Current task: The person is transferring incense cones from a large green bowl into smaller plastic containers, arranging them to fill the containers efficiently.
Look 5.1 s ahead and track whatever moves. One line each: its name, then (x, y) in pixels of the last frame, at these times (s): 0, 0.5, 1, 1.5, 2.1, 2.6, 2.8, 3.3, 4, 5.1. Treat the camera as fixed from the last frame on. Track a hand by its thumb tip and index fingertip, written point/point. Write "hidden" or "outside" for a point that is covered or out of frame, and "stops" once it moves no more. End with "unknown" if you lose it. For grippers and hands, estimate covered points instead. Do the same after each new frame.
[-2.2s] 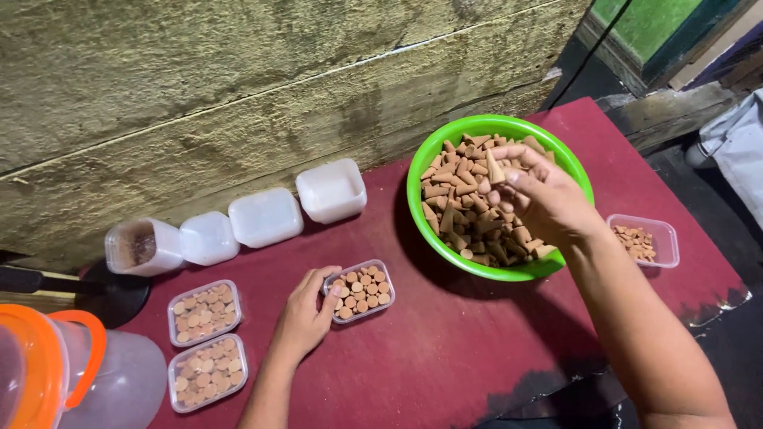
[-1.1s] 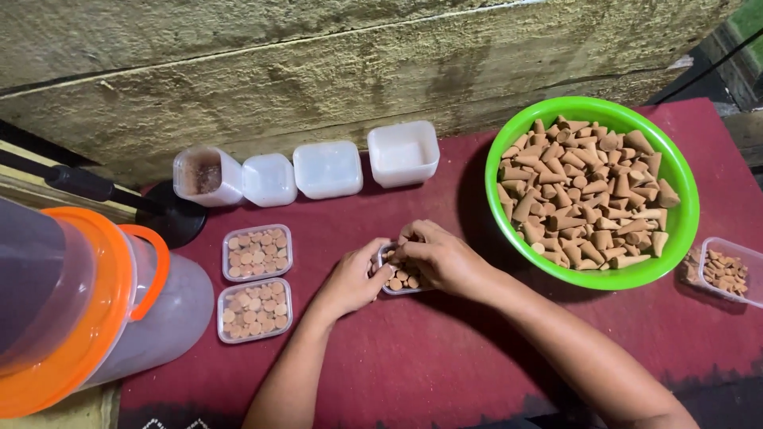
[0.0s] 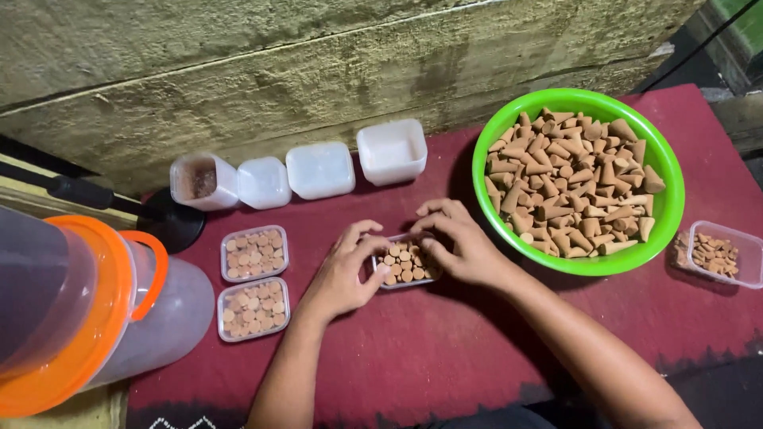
left hand: (383, 272)/(391, 245) (390, 267)/(384, 251) (391, 265)/(379, 257) (393, 275)/(389, 255) (393, 297)/(400, 257) (392, 295)/(400, 262) (393, 295)/(399, 260) (387, 297)/(395, 261) (388, 297)/(393, 278) (615, 211)/(611, 203)
right hand: (424, 242)/(414, 233) (396, 251)/(399, 241) (391, 253)/(392, 234) (388, 251)/(389, 235) (401, 258)/(396, 238) (403, 255)/(399, 237) (414, 246)/(405, 224) (425, 293)/(414, 270) (430, 287)/(411, 275) (677, 210)/(689, 181)

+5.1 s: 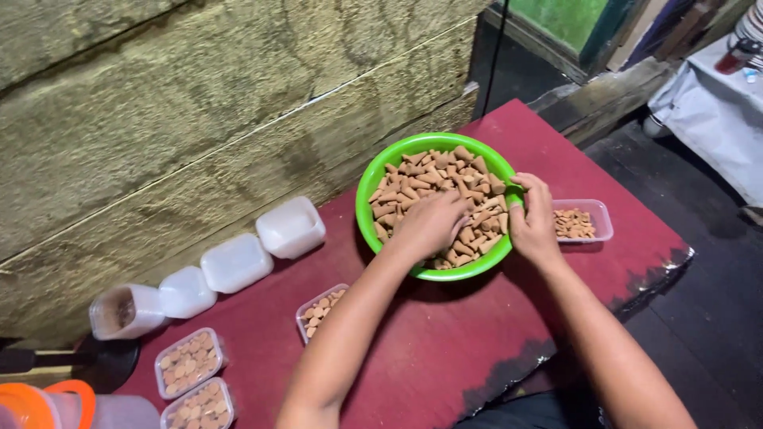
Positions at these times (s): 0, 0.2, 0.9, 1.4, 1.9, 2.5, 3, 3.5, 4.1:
slim tan incense cone: hidden hidden hidden (423, 215) (338, 278) (311, 327) (297, 336) (311, 340) (302, 340)
left hand: (467, 219)/(465, 214) (493, 204)/(488, 200) (496, 217)/(496, 212) (429, 215)/(437, 192) (316, 293)/(316, 280) (313, 354)/(307, 332) (311, 351)/(306, 333) (308, 352)/(305, 334) (316, 353)/(310, 333)
right hand: (517, 202)/(512, 179) (519, 204)/(513, 180) (516, 207)/(511, 182) (507, 210)/(498, 185) (339, 281)/(328, 270) (326, 327)/(311, 332) (308, 337)/(305, 340) (326, 340)/(331, 348) (309, 343)/(311, 341)

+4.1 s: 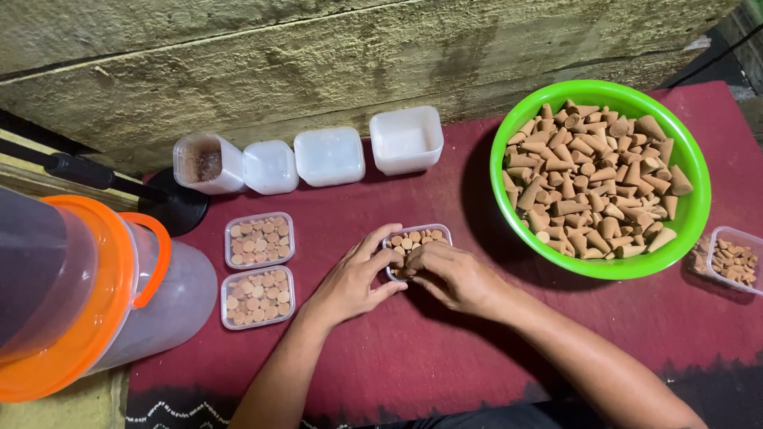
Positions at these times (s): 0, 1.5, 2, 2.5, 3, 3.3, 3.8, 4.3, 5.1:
left hand: (401, 287)/(403, 265) (399, 285)/(408, 263) (400, 284)/(404, 268) (403, 281)/(405, 266) (411, 283)/(416, 267) (408, 282)/(413, 276) (410, 281)/(413, 277) (413, 279)/(418, 272) (404, 285)/(420, 253)
right hand: (408, 279)/(409, 277) (414, 279)/(419, 277) (419, 275)/(416, 281) (416, 281)/(408, 277) (432, 276)/(431, 263) (439, 277)/(432, 275) (433, 275)/(427, 244) (443, 276)/(455, 217) (448, 280)/(442, 247)

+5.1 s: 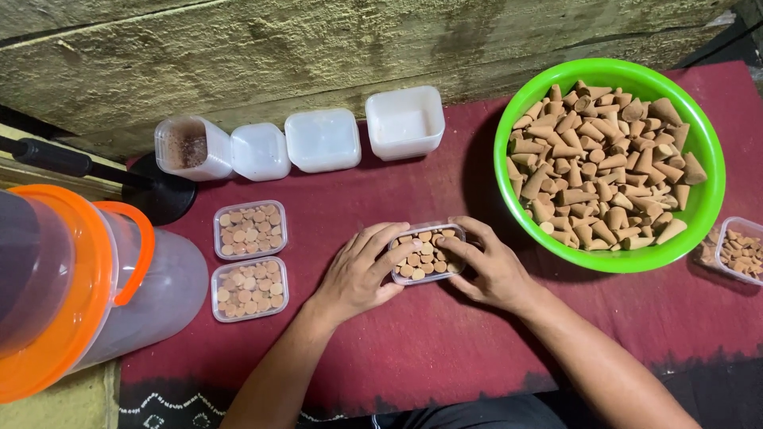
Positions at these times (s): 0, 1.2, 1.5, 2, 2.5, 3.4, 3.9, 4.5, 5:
clear plastic container of small incense pieces: (739, 251) (739, 251) (739, 251) (739, 251) (739, 251) (739, 251) (650, 309) (477, 262) (409, 191)
left hand: (400, 277)/(417, 245) (394, 286)/(418, 248) (393, 288)/(417, 242) (407, 297)/(422, 239) (440, 331)/(426, 325) (713, 296)/(740, 244) (630, 332)/(638, 273) (444, 300)/(433, 240) (385, 225)/(370, 176)
right hand: (446, 272)/(440, 239) (446, 292)/(435, 255) (440, 284)/(432, 246) (445, 283)/(429, 237) (529, 307)/(513, 286) outside (660, 348)/(712, 298) (505, 293)/(527, 238) (451, 214)/(433, 163)

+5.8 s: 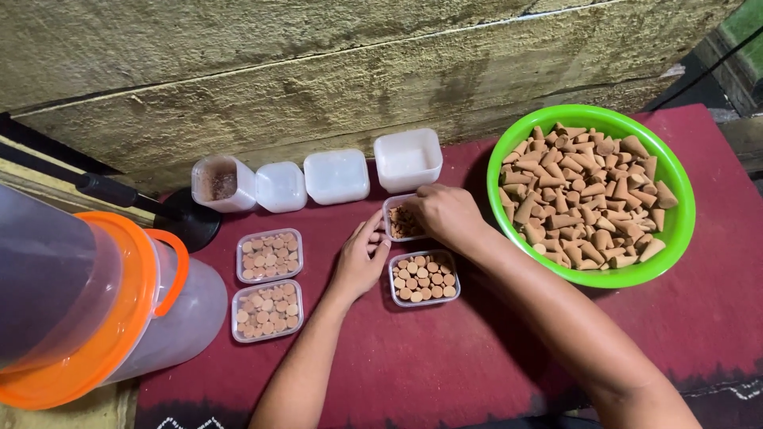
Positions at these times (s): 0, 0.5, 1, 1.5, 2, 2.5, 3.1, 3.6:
left hand: (386, 244)/(383, 209) (386, 245)/(382, 210) (378, 241)/(377, 212) (408, 278)/(416, 264) (407, 277)/(416, 260) (408, 277)/(416, 261) (408, 280)/(417, 265) (407, 321)/(403, 277)
right hand: (414, 207)/(419, 215) (403, 203)/(407, 210) (406, 211)/(408, 210) (437, 261)/(432, 257) (425, 266)/(430, 264) (428, 266)/(431, 267) (433, 271)/(441, 278) (430, 322)/(427, 266)

